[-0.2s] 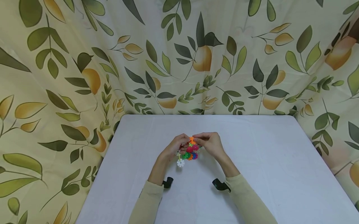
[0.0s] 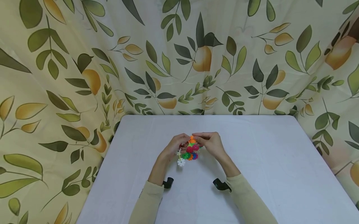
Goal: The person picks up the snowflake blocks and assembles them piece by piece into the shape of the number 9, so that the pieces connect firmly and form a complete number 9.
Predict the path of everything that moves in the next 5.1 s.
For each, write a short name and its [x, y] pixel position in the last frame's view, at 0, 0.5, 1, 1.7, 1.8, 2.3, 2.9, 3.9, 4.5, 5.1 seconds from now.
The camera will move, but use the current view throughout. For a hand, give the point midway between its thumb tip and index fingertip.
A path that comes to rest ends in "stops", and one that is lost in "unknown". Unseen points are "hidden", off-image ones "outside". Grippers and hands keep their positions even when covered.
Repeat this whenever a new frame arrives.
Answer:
orange snowflake block: [192, 139] [188, 138] [186, 137] [186, 136] [185, 137] [186, 137] [186, 137] [187, 138] [186, 136] [182, 134]
pink snowflake block: [196, 147] [196, 147] [194, 148] [194, 148] [192, 145] [190, 136] stops
left hand: [196, 140] [192, 138] [191, 137] [191, 136] [190, 136] [190, 136] [190, 136] [193, 137] [196, 141] [196, 137]
right hand: [200, 136] [202, 144] [200, 147] [200, 148] [199, 144] [199, 138] [199, 138] [198, 138] [206, 140] [206, 142]

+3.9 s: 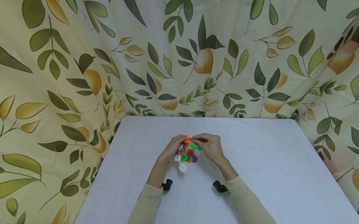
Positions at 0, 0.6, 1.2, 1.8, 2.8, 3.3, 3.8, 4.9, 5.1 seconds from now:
red snowflake block: hidden hidden [201, 145] [197, 139] [195, 139] stops
right hand: [198, 140] [206, 143] [207, 144] [204, 139] [204, 137] [204, 138] [204, 138] [209, 138] [211, 142]

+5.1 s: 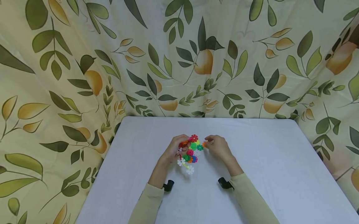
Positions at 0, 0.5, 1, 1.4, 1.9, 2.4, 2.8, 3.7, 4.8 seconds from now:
orange snowflake block: [205, 145] [206, 145] [202, 140] [198, 138] [198, 137] [197, 138] [197, 138] [196, 137] [194, 135]
right hand: [211, 142] [213, 145] [209, 141] [205, 139] [205, 138] [204, 139] [204, 140] [205, 140] [208, 149]

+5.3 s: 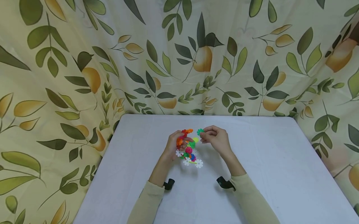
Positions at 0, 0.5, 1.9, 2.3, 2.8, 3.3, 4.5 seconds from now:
white snowflake block: hidden hidden hidden [196, 151] [195, 152] [198, 138] [199, 132]
right hand: [207, 132] [207, 132] [206, 132] [204, 145] [201, 154] [205, 139] [206, 134]

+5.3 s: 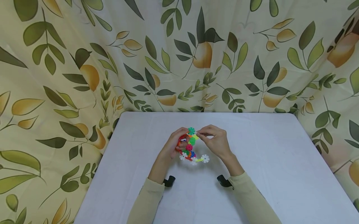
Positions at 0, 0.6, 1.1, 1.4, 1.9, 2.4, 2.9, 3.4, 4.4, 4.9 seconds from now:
multicolored snowflake block chain: [181, 152] [182, 152] [183, 153] [183, 152] [177, 150] [174, 148] [175, 148] [177, 149] [177, 153] [179, 155]
teal green snowflake block: [191, 131] [191, 132] [192, 132] [191, 131] [186, 128] [179, 127] [179, 127] [181, 129] hidden hidden
white snowflake block: [197, 133] [196, 133] [196, 134] [195, 132] [190, 128] [183, 124] [182, 123] [184, 125] [189, 131] [191, 134]
pink snowflake block: [189, 147] [189, 147] [189, 147] [189, 147] [189, 147] [189, 147] [189, 148] [190, 149] [199, 133] [198, 132]
left hand: [194, 131] [192, 132] [194, 133] [195, 132] [191, 129] [187, 128] [187, 126] [188, 126] [196, 131] [197, 134]
right hand: [203, 134] [203, 134] [202, 135] [202, 133] [207, 131] [202, 143] [195, 150] [194, 150] [207, 133] [206, 132]

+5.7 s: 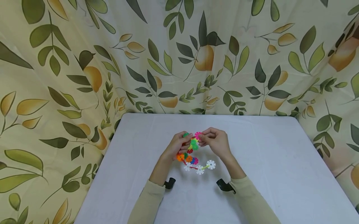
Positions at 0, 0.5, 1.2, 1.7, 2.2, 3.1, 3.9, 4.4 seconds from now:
teal green snowflake block: [186, 135] [185, 136] [185, 136] [185, 136] [182, 139] [180, 138] [180, 141] [181, 141]
pink snowflake block: [198, 135] [197, 136] [196, 137] [195, 135] [191, 133] [188, 132] [188, 134] [189, 135]
bright green snowflake block: [194, 144] [194, 144] [194, 144] [194, 144] [194, 144] [195, 145] [199, 136] [197, 136]
right hand: [207, 135] [205, 136] [204, 137] [204, 135] [210, 133] [202, 148] [208, 137] [206, 137]

